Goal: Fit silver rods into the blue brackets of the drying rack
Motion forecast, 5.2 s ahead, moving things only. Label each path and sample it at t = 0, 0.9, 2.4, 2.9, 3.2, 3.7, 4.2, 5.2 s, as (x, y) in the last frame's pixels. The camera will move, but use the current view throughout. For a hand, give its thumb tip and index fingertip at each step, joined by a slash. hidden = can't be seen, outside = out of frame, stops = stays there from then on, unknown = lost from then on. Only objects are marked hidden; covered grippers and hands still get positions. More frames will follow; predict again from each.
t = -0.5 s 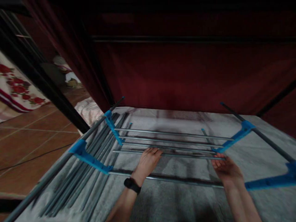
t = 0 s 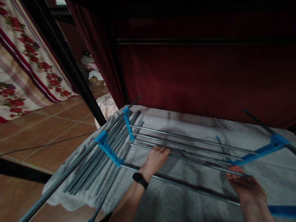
silver metal rod: (173, 157) (177, 157) (174, 153) (172, 154) (174, 151) (172, 151) stops
left hand: (168, 157)/(169, 156) (154, 153)/(158, 151) (132, 139)/(130, 140) unknown
right hand: (248, 179)/(248, 169) (256, 176)/(250, 173) (237, 167)/(235, 165) (239, 165)/(242, 167) (241, 164)/(245, 171) (232, 163)/(235, 164) (223, 160)/(227, 165) (217, 159)/(218, 163)

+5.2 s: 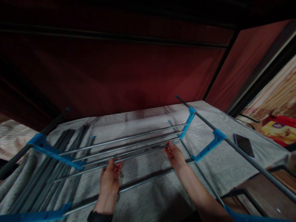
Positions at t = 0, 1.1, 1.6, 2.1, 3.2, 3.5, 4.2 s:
silver metal rod: (130, 157) (132, 157) (134, 156) (138, 156) (125, 154) (119, 152) (113, 139)
left hand: (113, 160)/(114, 161) (87, 168)/(92, 167) (67, 176)/(72, 171) (74, 171)/(75, 169) (124, 155)/(126, 154) (128, 156)/(131, 153) (110, 155)/(111, 147)
right hand: (169, 142)/(171, 144) (173, 142)/(171, 143) (177, 143)/(174, 143) (181, 144)/(181, 141) (177, 147)/(177, 143) (163, 150)/(162, 148) (160, 150)/(159, 148)

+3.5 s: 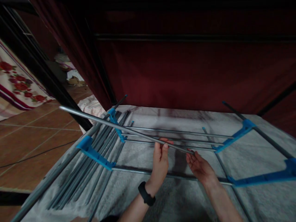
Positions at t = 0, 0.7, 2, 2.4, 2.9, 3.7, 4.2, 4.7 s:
silver metal rod: (155, 139) (158, 126) (160, 146) (162, 148) (162, 149) (162, 150) (162, 150) (159, 152)
left hand: (167, 145)/(168, 143) (154, 137)/(155, 132) (150, 148)/(155, 145) (154, 150)/(155, 147) (156, 150)/(156, 148) (156, 151)/(156, 151) (158, 152)/(157, 153) (161, 154)/(160, 153)
right hand: (194, 154)/(193, 151) (191, 152)/(190, 150) (203, 148)/(205, 146) (204, 148)/(207, 149) (206, 148)/(208, 150) (213, 150)/(211, 150) (211, 150)/(210, 149) (198, 150)/(199, 151)

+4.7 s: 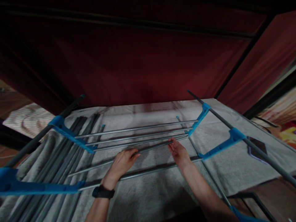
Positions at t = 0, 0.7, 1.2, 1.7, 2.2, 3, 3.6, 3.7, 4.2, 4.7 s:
silver metal rod: (136, 152) (152, 146) (152, 145) (152, 144) (150, 144) (148, 145) (146, 145) stops
left hand: (138, 154)/(138, 153) (127, 154)/(130, 152) (109, 154)/(109, 152) (110, 151)/(107, 148) (106, 150)/(104, 148) (106, 149)/(103, 147) (109, 150)/(105, 149) (110, 150)/(105, 149) (117, 149)/(113, 147) (125, 149)/(122, 148)
right hand: (173, 140)/(174, 141) (187, 137)/(188, 138) (189, 135)/(190, 136) (189, 136)/(189, 138) (186, 137)/(188, 139) (185, 140)/(185, 138) (179, 141)/(180, 137) (179, 141)/(179, 137) (176, 143)/(176, 139) (176, 143)/(176, 138)

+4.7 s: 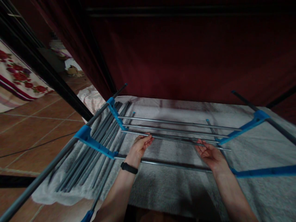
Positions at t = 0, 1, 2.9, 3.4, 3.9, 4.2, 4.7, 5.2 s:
silver metal rod: (169, 139) (171, 139) (163, 134) (158, 131) (154, 118) (165, 128) (165, 136) (162, 137)
left hand: (152, 137)/(149, 135) (128, 130)/(130, 130) (170, 136)/(167, 134) (172, 137)/(172, 134) (159, 130)/(158, 118) (157, 132)/(160, 128) (151, 137)/(154, 135) (149, 139)/(152, 137)
right hand: (203, 146)/(204, 142) (215, 147)/(215, 142) (216, 148)/(218, 144) (188, 147)/(187, 144) (192, 146)/(191, 143) (196, 144)/(195, 141) (201, 143)/(202, 141) (207, 141)/(209, 139)

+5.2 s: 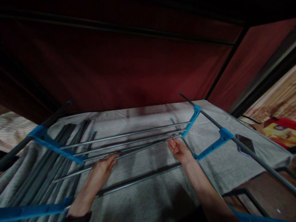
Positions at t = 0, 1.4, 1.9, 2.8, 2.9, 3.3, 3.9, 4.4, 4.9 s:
silver metal rod: (131, 153) (132, 155) (134, 156) (145, 152) (145, 152) (143, 153) (140, 155) (137, 156) (135, 156)
left hand: (115, 160)/(120, 156) (120, 161)/(123, 158) (126, 162)/(130, 157) (115, 165)/(117, 162) (115, 165)/(117, 163) (120, 164)/(123, 161) (129, 162)/(130, 160) (127, 161)/(130, 157) (122, 162)/(125, 160)
right hand: (172, 140)/(173, 138) (181, 138)/(179, 138) (166, 145)/(167, 143) (174, 144)/(173, 141) (174, 144)/(173, 141) (170, 145)/(170, 143) (167, 147)/(166, 145) (170, 144)/(170, 142) (182, 140)/(180, 138)

